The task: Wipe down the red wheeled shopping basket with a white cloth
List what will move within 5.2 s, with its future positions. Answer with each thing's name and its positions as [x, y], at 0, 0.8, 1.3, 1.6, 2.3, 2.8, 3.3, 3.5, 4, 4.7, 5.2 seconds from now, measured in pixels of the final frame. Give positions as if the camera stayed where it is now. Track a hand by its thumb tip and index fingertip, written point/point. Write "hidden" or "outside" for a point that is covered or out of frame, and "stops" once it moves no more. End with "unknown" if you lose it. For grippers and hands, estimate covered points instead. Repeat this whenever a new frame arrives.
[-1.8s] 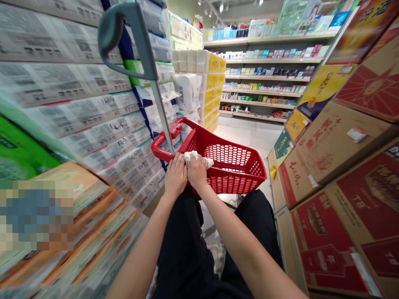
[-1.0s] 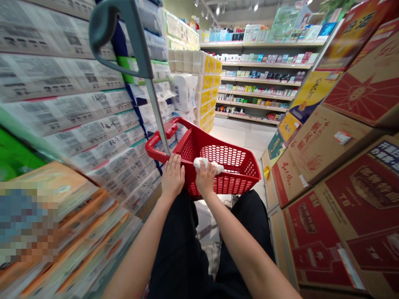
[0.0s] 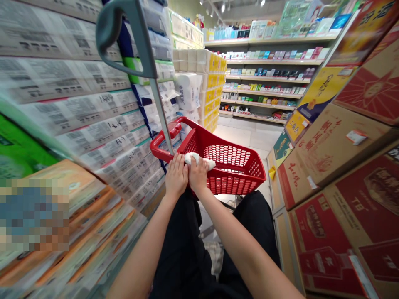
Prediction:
white cloth: [199, 160] [211, 165] [227, 170] [229, 170] [235, 172] [198, 160] [238, 172] [227, 169] [213, 166] [199, 162] [238, 171]
right hand: [192, 165]/[193, 157] [202, 169]/[203, 161] [219, 175]/[219, 167] [218, 174]/[219, 166] [226, 176]/[226, 168] [190, 165]/[190, 156] [229, 177]/[229, 169] [218, 173]/[218, 165] [207, 171]/[205, 162] [191, 166]/[190, 157] [230, 178]/[228, 169]

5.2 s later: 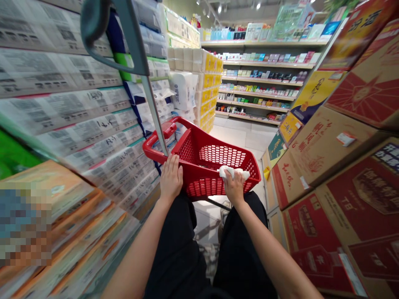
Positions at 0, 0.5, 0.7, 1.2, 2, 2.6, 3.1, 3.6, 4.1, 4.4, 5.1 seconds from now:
white cloth: [234, 173] [194, 163] [216, 170] [205, 166] [227, 172] [215, 170] [256, 177] [233, 174] [257, 180] stops
left hand: [181, 168]/[180, 155] [181, 168]/[180, 156] [181, 168]/[180, 156] [181, 168]/[180, 156] [181, 168]/[180, 156] [188, 168]/[187, 156] [219, 179]/[219, 169] stops
right hand: [225, 179]/[223, 170] [187, 169]/[185, 159] [211, 175]/[208, 167] [197, 171]/[195, 162] [218, 177]/[216, 168] [208, 175]/[205, 166] [249, 183]/[247, 175] [224, 179]/[223, 169] [254, 183]/[251, 175] [245, 180]/[245, 173] [254, 183]/[251, 175]

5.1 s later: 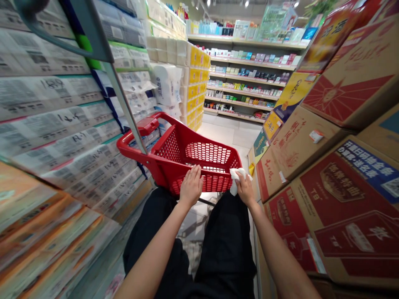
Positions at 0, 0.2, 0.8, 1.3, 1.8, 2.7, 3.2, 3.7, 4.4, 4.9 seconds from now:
white cloth: [238, 177] [238, 176] [225, 174] [239, 175] [235, 176] [216, 172] [237, 177] [216, 172] [235, 175] [218, 172]
right hand: [236, 179]/[234, 171] [230, 177]/[230, 170] [221, 180]/[220, 171] [231, 179]/[235, 169] [232, 177]/[238, 165] [206, 175]/[205, 165] [235, 178]/[234, 169] [206, 176]/[205, 165] [227, 177]/[227, 168] [210, 178]/[208, 167]

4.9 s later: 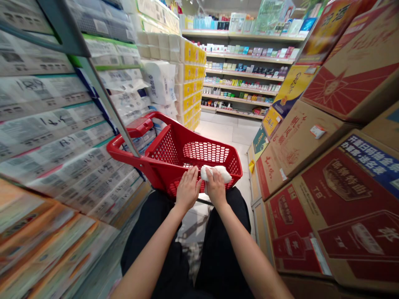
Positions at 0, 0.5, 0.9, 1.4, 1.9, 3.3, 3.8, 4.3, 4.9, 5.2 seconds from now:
white cloth: [216, 173] [236, 178] [215, 174] [230, 177] [231, 176] [213, 173] [230, 176] [221, 174] [236, 178] [235, 177]
right hand: [208, 180]/[206, 168] [235, 181]/[233, 171] [206, 178]/[206, 167] [225, 181]/[223, 170] [221, 179]/[220, 169] [202, 176]/[202, 166] [224, 180]/[222, 169] [211, 178]/[210, 168] [233, 182]/[229, 171] [224, 179]/[223, 168]

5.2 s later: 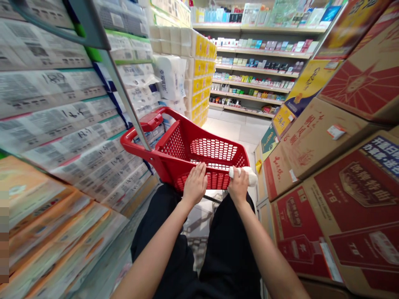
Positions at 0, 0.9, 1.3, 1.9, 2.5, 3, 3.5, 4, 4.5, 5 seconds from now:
white cloth: [243, 174] [244, 175] [224, 171] [243, 175] [239, 175] [238, 175] [234, 174] [239, 176] [237, 174] [240, 175]
right hand: [232, 176]/[231, 166] [236, 176]/[239, 167] [210, 170]/[211, 162] [240, 172]/[238, 167] [233, 173]/[232, 167] [225, 170]/[226, 166] stops

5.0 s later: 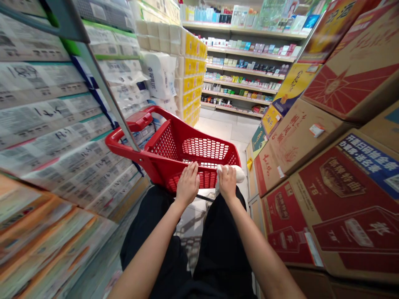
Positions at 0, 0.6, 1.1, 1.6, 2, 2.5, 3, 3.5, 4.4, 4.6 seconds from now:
red wheeled shopping basket: [180, 151] [181, 152] [181, 151] [181, 151] [181, 151] [183, 151] [183, 152] [190, 152] [199, 146] [196, 147]
white cloth: [231, 174] [231, 174] [228, 172] [225, 173] [234, 173] [213, 171] [234, 175] [239, 177] [200, 179] [192, 181]
left hand: [198, 176]/[199, 163] [198, 176]/[199, 163] [198, 176]/[199, 163] [198, 176]/[199, 164] [198, 176]/[199, 164] [198, 176]/[199, 164] [198, 176]/[199, 163] [204, 172]/[203, 160] [197, 166]/[199, 165] [184, 168]/[188, 166]
right hand: [218, 171]/[217, 165] [225, 174]/[223, 166] [215, 170]/[216, 165] [219, 173]/[217, 166] [230, 172]/[229, 167] [205, 172]/[203, 164] [235, 175]/[232, 169] [237, 177]/[235, 170] [195, 175]/[194, 169] [191, 178]/[188, 172]

